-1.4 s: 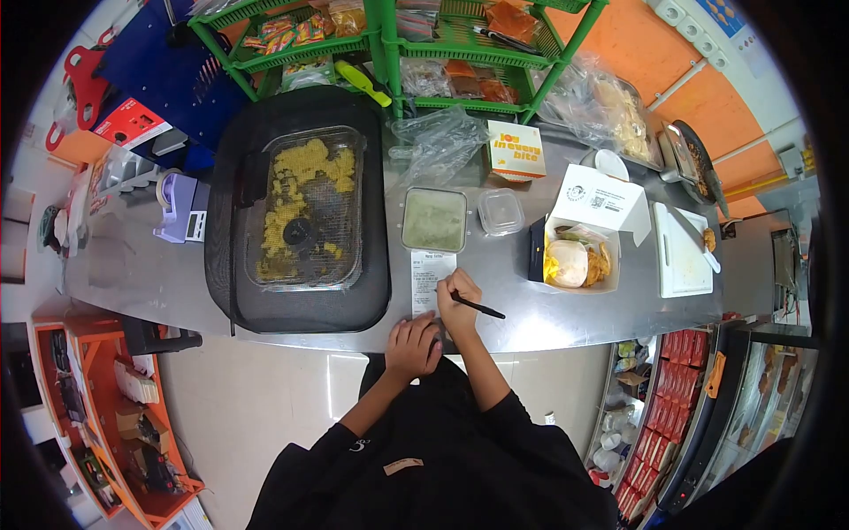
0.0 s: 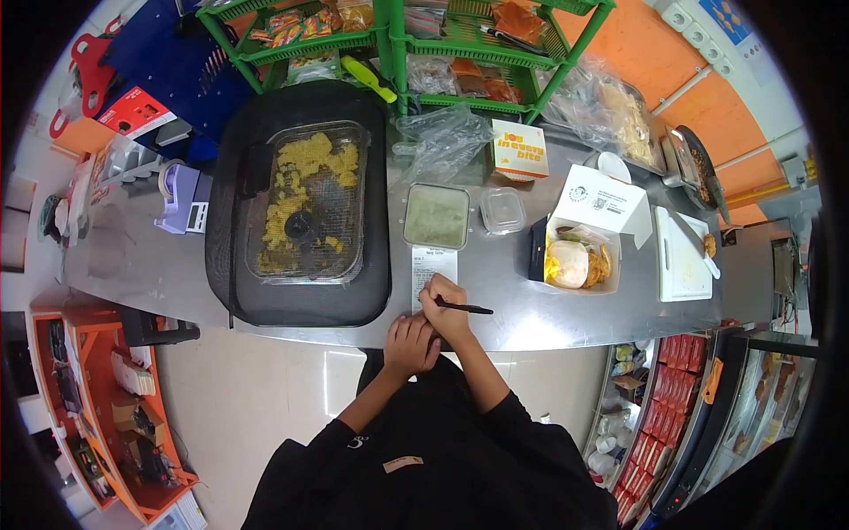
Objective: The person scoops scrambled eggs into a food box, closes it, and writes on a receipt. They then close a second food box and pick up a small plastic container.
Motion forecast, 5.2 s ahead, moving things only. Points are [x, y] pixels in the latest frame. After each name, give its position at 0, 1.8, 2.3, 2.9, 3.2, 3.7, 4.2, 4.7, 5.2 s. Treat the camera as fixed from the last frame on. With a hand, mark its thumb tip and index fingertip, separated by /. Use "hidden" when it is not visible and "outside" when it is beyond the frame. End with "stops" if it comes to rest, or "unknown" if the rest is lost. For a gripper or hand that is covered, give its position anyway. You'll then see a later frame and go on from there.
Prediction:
black pen: [464, 307] [493, 284] [483, 253] stops
left hand: [438, 340]/[431, 321] [325, 386]/[344, 393] [352, 364]/[370, 355] [584, 190]/[571, 157] [560, 264]/[574, 240] [562, 262]/[573, 235] [555, 270]/[562, 240] [569, 294]/[575, 261] [560, 289]/[556, 260]
right hand: [426, 288]/[440, 297] [464, 275]/[473, 293] [512, 259]/[528, 261] [641, 215]/[641, 198] [633, 268]/[630, 257] [638, 263]/[630, 241] [625, 276]/[627, 248] [625, 301]/[626, 261] [618, 282]/[616, 265]

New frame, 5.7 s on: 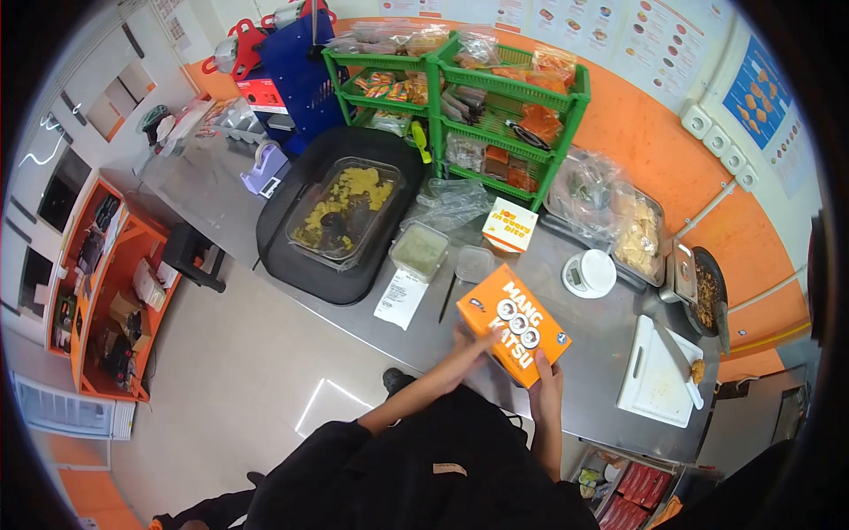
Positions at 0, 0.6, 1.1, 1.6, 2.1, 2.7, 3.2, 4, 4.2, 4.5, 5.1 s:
orange Mang Katsu food box: [515, 325] [200, 213] [222, 205] [228, 185] stops
white 'joy in every bite' box: [509, 227] [509, 227] [509, 227] [509, 224] [512, 232] [495, 288] [203, 303] [161, 236] [163, 216] [170, 198] [179, 176]
small clear lidded plastic container: [475, 265] [475, 265] [480, 269] [508, 214] [515, 228] [516, 289] [245, 159] [231, 151] [238, 156] [237, 147] [237, 147]
left hand: [490, 330]/[470, 317] [193, 220]/[201, 219] [213, 201]/[221, 201] [206, 191]/[211, 195] [349, 230]/[362, 226] [475, 280]/[469, 266] [176, 298]/[184, 289] [145, 238]/[146, 233] [148, 216]/[149, 211] [155, 195]/[160, 188] [161, 179]/[174, 164]
right hand: [543, 352]/[536, 345] [483, 269]/[506, 271] [473, 264]/[506, 273] [506, 209]/[519, 228] [513, 222]/[523, 235] [522, 278]/[521, 295] [240, 133]/[246, 147] [225, 149]/[237, 156] [231, 152]/[246, 158] [214, 189]/[228, 171] [176, 175]/[188, 158]

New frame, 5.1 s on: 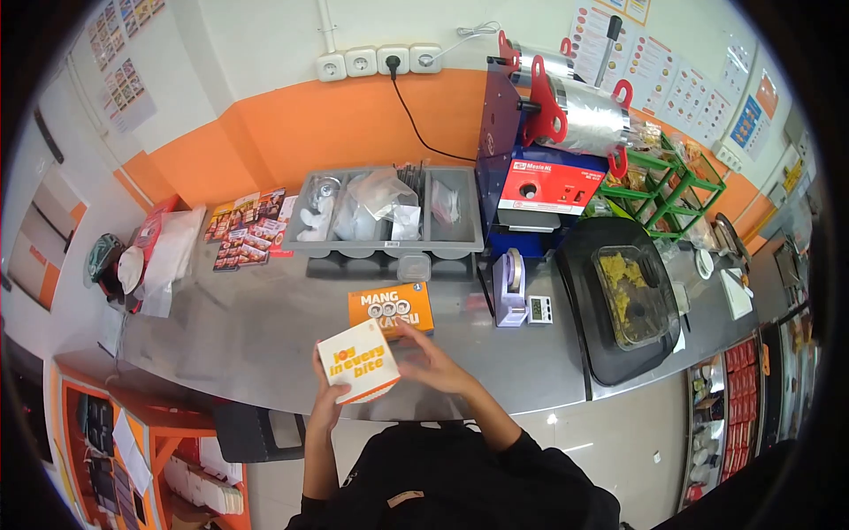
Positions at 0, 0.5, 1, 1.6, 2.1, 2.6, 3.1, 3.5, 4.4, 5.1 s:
white paper receipt: [679, 341] [679, 341] [679, 341] [679, 341] [679, 341] [679, 341] [679, 341] [679, 341] [708, 333] [494, 348]
white 'joy in every bite' box: [358, 362] [369, 362] [349, 367] [352, 353] [387, 322] [397, 327] [430, 351] [320, 340] [296, 363] [287, 357]
left hand: [347, 391]/[318, 343] [384, 406]/[319, 336] [367, 411]/[302, 346] [368, 392]/[302, 333] [402, 375]/[330, 298] [421, 376]/[332, 311] [432, 415]/[384, 315] [333, 335]/[299, 320] [308, 372]/[273, 369] [458, 359]/[443, 341]
right hand: [400, 366]/[402, 322] [463, 351]/[475, 306] [521, 294]/[521, 305] [509, 328]/[507, 334] [409, 372]/[408, 369] [418, 373]/[418, 372] [431, 381]/[449, 353] [700, 361]/[695, 361] [705, 339]/[709, 336] [496, 361]/[513, 342]

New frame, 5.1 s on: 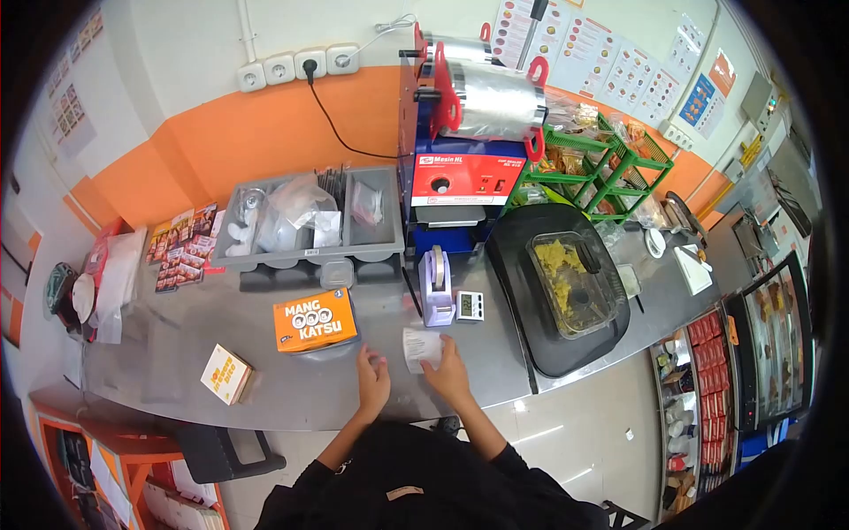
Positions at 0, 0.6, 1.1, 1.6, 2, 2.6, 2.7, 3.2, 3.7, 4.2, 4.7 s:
white paper receipt: [422, 350] [414, 351] [378, 363] [375, 367] [375, 367] [375, 367] [375, 367] [375, 367] [375, 367] [392, 373] [238, 380]
orange Mang Katsu food box: [316, 321] [316, 321] [316, 321] [313, 321] [314, 321] [313, 321] [313, 321] [311, 322] [316, 351] [281, 361] [281, 361]
left hand: [387, 364]/[371, 346] [421, 388]/[425, 367] [384, 396]/[388, 374] [309, 354]/[303, 340] [308, 349]/[305, 344] [305, 352]/[308, 339] [305, 352]/[308, 339] [315, 351]/[307, 321] [346, 389]/[328, 355] [384, 372]/[380, 366] [230, 393]/[230, 385]
right hand: [425, 363]/[441, 342] [444, 299]/[444, 302] [442, 320]/[439, 325] [357, 340]/[354, 338] [314, 341]/[320, 333] [323, 344]/[332, 350] [321, 344]/[332, 350] [322, 355]/[334, 355] [441, 294]/[449, 298] [444, 320]/[442, 322] [436, 324]/[435, 327]

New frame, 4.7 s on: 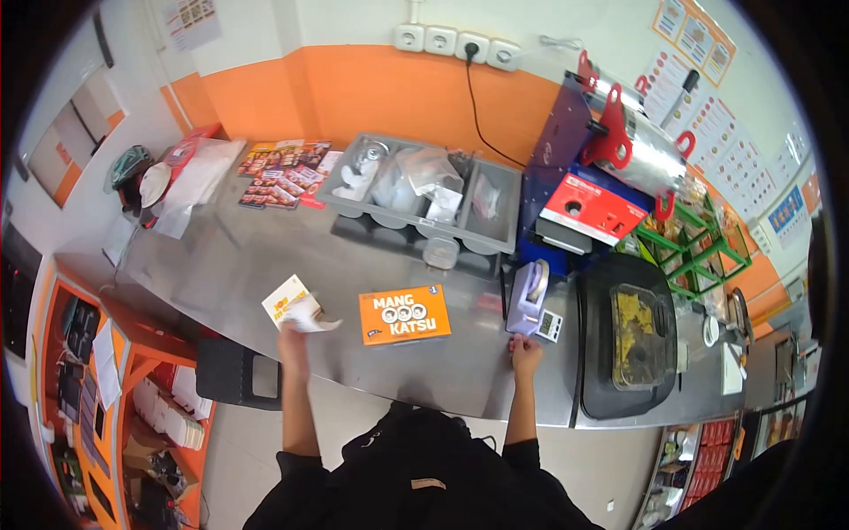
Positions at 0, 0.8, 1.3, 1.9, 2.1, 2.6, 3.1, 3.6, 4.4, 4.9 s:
white paper receipt: [310, 317] [290, 316] [416, 308] stops
white 'joy in every bite' box: [289, 299] [303, 301] [403, 301] [406, 302] stops
left hand: [296, 326]/[298, 318] [276, 309]/[287, 304] [402, 305]/[396, 294] [410, 307]/[410, 286] [409, 307]/[409, 287] [411, 307]/[409, 287] [419, 324]/[408, 287] [405, 322]/[410, 294] [404, 329]/[400, 289] [403, 331]/[401, 291]
right hand: [516, 331]/[513, 334] [324, 292]/[321, 295] [452, 310]/[445, 310] [414, 276]/[417, 275] [414, 275]/[416, 273] [439, 268]/[442, 268] [532, 310]/[533, 315] [528, 329]/[522, 332] [433, 312]/[440, 299] [439, 312]/[450, 316]

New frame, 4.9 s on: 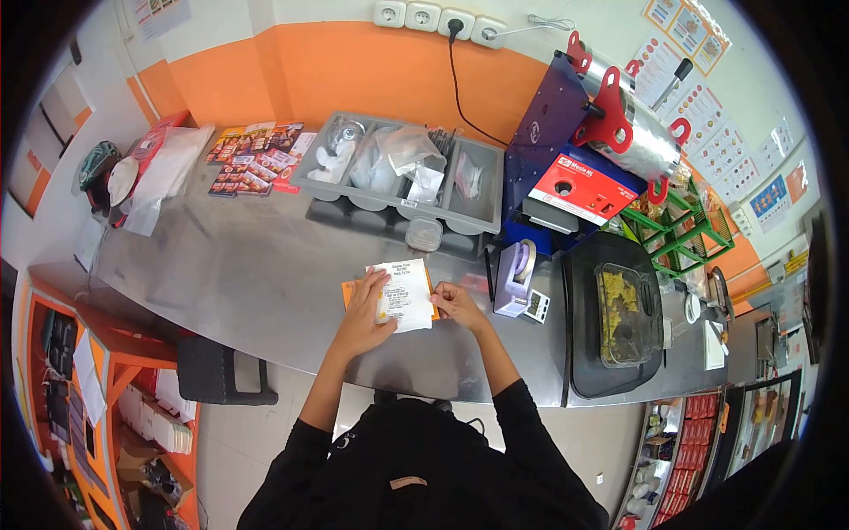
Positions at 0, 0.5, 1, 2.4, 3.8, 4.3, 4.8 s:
white paper receipt: [407, 295] [406, 294] [371, 259] stops
orange Mang Katsu food box: [353, 295] [366, 307] [352, 271] stops
white 'joy in every bite' box: [395, 290] [390, 294] [358, 256] [355, 249] stops
small clear lidded plastic container: [424, 235] [424, 235] [424, 235] [439, 307] [510, 345] [503, 345] [501, 346]
left hand: [392, 321]/[388, 279] [387, 338]/[343, 301] [343, 299]/[319, 264] [446, 327]/[436, 287] [521, 340]/[518, 325] stops
right hand: [427, 298]/[438, 301] [419, 291]/[437, 289] [395, 256]/[409, 260] [533, 303]/[526, 308] [507, 366]/[500, 369] [504, 366]/[504, 368] [520, 351]/[525, 351]

